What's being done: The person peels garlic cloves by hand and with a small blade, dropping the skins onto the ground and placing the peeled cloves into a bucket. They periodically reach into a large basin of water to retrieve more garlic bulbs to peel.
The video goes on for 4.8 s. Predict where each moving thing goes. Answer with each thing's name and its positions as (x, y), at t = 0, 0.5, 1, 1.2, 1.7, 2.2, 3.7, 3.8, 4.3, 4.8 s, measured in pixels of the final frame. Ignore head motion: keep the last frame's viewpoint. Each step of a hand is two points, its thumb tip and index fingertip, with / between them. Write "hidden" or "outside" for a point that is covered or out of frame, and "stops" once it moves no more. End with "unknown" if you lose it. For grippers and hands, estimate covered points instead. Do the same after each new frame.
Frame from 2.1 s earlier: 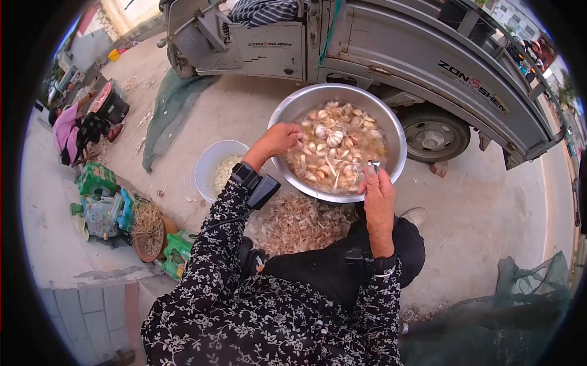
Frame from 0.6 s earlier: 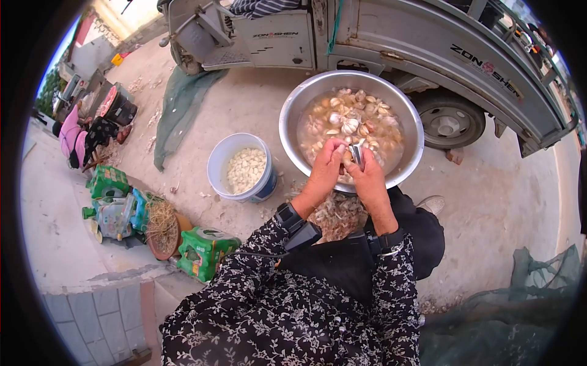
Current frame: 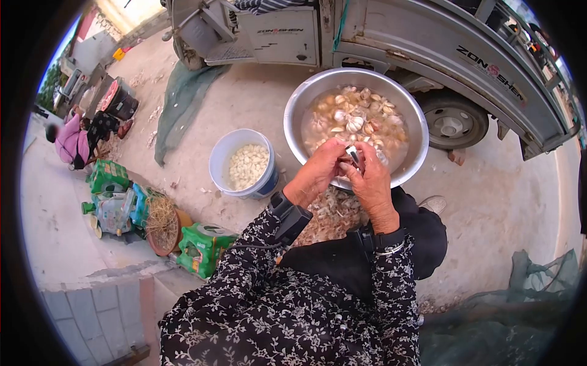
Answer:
small metal peeling blade: (354, 156) (380, 149) (377, 154) (371, 154) (351, 169) (341, 181) (344, 182) (344, 183) (340, 176) (342, 180)
garlic clove: (343, 159) (346, 159) (354, 159) (347, 152) (341, 162) (335, 176) (327, 169) (319, 160) (326, 169) (330, 174)
left hand: (345, 142)/(347, 146) (350, 147)/(355, 152) (353, 150)/(354, 149) (344, 149)/(343, 146) (341, 160)/(345, 155) (333, 170)/(339, 166) (328, 174)/(335, 167) (317, 161)/(324, 154) (328, 174)/(327, 162) (325, 172)/(335, 168)
right hand: (350, 162)/(358, 147) (365, 150)/(366, 148) (365, 152)/(368, 153) (366, 157)/(365, 158) (356, 173)/(355, 177) (348, 183)/(348, 194) (351, 184)/(355, 188) (350, 186)/(353, 190) (346, 181)/(349, 183) (345, 185)/(344, 194)

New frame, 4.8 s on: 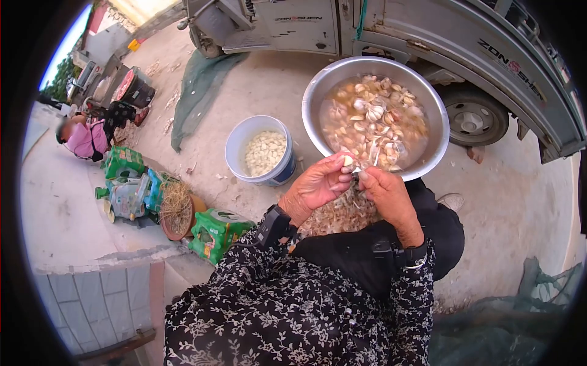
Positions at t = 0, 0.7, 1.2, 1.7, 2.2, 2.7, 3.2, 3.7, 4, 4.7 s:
small metal peeling blade: (360, 169) (342, 200) (336, 163) (350, 169) (349, 172) (344, 183) (352, 173) (346, 178) (349, 176) (344, 204)
garlic clove: hidden hidden (317, 156) (337, 166) (338, 171) (337, 177) (342, 171) (337, 176) (341, 173) (328, 162)
left hand: (342, 159)/(353, 156) (266, 125)/(267, 128) (321, 159)/(324, 145) (339, 170)/(340, 160) (341, 171)/(337, 168) (329, 170)/(335, 176) (344, 171)/(341, 167) (334, 170)/(344, 174) (340, 169)/(348, 173) (329, 163)/(338, 160)
right hand: (363, 174)/(361, 183) (346, 201)/(354, 203) (347, 174)/(354, 175) (353, 176)/(357, 178) (350, 180)/(355, 180) (350, 184)/(352, 195) (352, 182)/(355, 178) (348, 186)/(349, 185) (350, 183)/(352, 182) (345, 205)/(354, 205)

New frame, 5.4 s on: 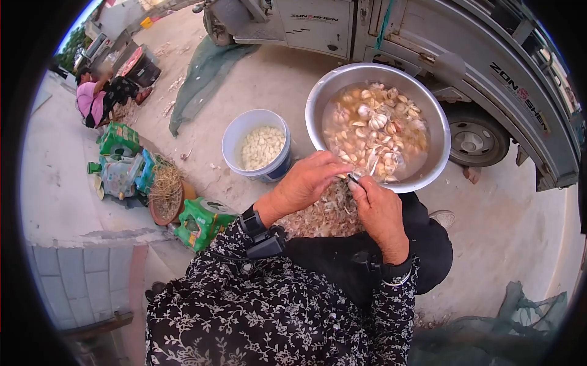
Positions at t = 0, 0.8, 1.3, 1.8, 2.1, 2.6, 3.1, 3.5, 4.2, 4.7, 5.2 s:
small metal peeling blade: (353, 178) (344, 177) (349, 175) (344, 175) (346, 178) (348, 183) (345, 178) (348, 176) (338, 204) (352, 192) (364, 173)
garlic clove: (343, 174) (329, 165) (339, 174) (329, 172) (335, 177) (322, 161) (331, 166) (333, 175) hidden hidden hidden
left hand: (335, 180)/(350, 168) (331, 173)/(335, 157) (334, 183)/(339, 164) (327, 180)/(331, 164) (332, 182)/(337, 169) (324, 167)/(323, 155) (330, 165)/(331, 158) (324, 166)/(338, 166) (293, 125)/(291, 111) (340, 150)/(344, 147) (353, 150)/(360, 143)
right hand: (354, 187)/(360, 188) (354, 186)/(358, 190) (355, 184)/(355, 189) (348, 186)/(351, 187) (350, 187)/(351, 189) (354, 190)/(359, 195) (347, 185)/(354, 185) (352, 185)/(359, 187) (336, 211)/(347, 206) (350, 202)/(362, 198) (367, 178)/(372, 181)

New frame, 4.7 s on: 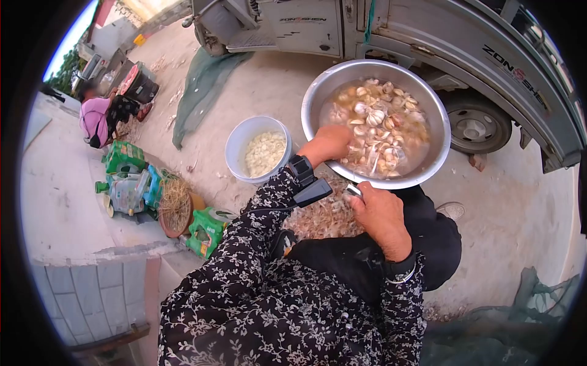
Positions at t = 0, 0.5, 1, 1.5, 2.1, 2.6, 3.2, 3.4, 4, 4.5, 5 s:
small metal peeling blade: (353, 191) (362, 172) (357, 171) (354, 179) (339, 180) (345, 178) (346, 184) (351, 184) (349, 174) (358, 176) (345, 177)
garlic clove: hidden (353, 155) (347, 160) (343, 164) (321, 160) (334, 169) (332, 174) (316, 163) (329, 182) (316, 172) (306, 170)
left hand: (340, 151)/(343, 146) (348, 150)/(356, 142) (345, 166)/(349, 150) (334, 159)/(340, 152) (315, 154)/(319, 148) (325, 163)/(330, 159) (321, 164)/(336, 171) (307, 154)/(322, 161) (325, 169)/(331, 174) (309, 159)/(314, 164) (299, 156)/(304, 161)
right hand: (352, 202)/(363, 197) (365, 177)/(371, 179) (362, 177)/(365, 180) (355, 185)/(358, 191) (347, 192)/(355, 194) (347, 186)/(350, 187) (347, 193)/(349, 197) (353, 192)/(354, 198) (340, 182)/(344, 175) (340, 180)/(346, 181) (336, 184)/(343, 179)

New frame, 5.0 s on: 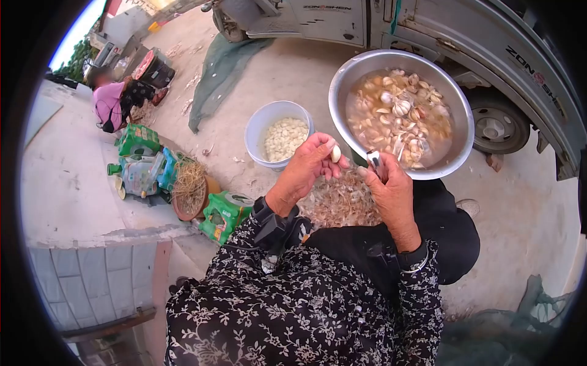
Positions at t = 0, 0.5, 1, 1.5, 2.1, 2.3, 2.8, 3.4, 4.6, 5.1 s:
small metal peeling blade: (376, 163) (348, 188) (362, 178) (397, 162) (420, 150) (420, 150) (396, 152) (413, 157) (373, 167) (373, 164)
garlic clove: (336, 154) (289, 114) hidden hidden hidden hidden hidden hidden hidden hidden
small white garlic clove: hidden hidden hidden (384, 109) (377, 109) (346, 94) hidden hidden hidden hidden
brownish garlic clove: hidden hidden hidden hidden (371, 126) (344, 115) (321, 131) (353, 145) (367, 163) (366, 161)
left hand: (329, 139)/(333, 144) (290, 111)/(290, 109) (365, 124)/(370, 120) (385, 114)/(390, 118) (372, 102)/(378, 116) (342, 89)/(352, 106) (317, 114)/(334, 124) (353, 141)/(365, 139) (370, 157)/(371, 161) (366, 163)/(370, 162)
right hand: (367, 169)/(373, 165) (353, 196)/(355, 185) (367, 188)/(368, 178) (388, 168)/(393, 167) (406, 153)/(406, 152) (405, 153)/(404, 153) (383, 157)/(386, 153) (393, 161)/(394, 160) (378, 176)/(381, 173) (377, 171)/(376, 171)

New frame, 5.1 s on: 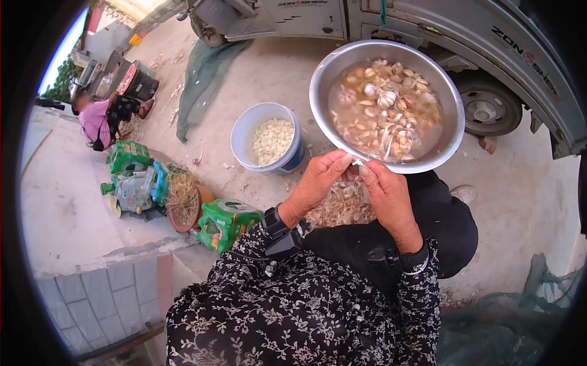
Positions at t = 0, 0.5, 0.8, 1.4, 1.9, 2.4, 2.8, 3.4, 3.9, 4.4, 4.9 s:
small metal peeling blade: (359, 163) (357, 171) (354, 167) (359, 163) (356, 167) (401, 174) (487, 267) (489, 135) (422, 130) (418, 131) (413, 128)
brownish garlic clove: (351, 160) (347, 157) (344, 163) (346, 161) (349, 165) (382, 188) hidden hidden hidden hidden hidden
piece of garlic bulb: hidden hidden hidden hidden hidden hidden hidden (412, 135) (404, 139) (389, 139) (389, 141)
left hand: (351, 163)/(356, 161) (343, 156)/(350, 154) (342, 168)/(345, 156) (342, 163)/(352, 160) (345, 167)/(352, 161) (379, 193)/(377, 171) (384, 163)/(387, 161) (398, 138)/(409, 135) (401, 146)/(411, 130) (381, 115)/(385, 123) (383, 125)/(390, 134)
right hand: (363, 170)/(362, 170) (361, 182)/(364, 183) (361, 175)/(363, 176) (364, 173)/(364, 174) (363, 175)/(360, 172) (393, 186)/(390, 184) (481, 262)/(478, 265) (479, 132)/(470, 130) (410, 128)/(405, 129) (406, 126)/(401, 124) (403, 122)/(403, 119)

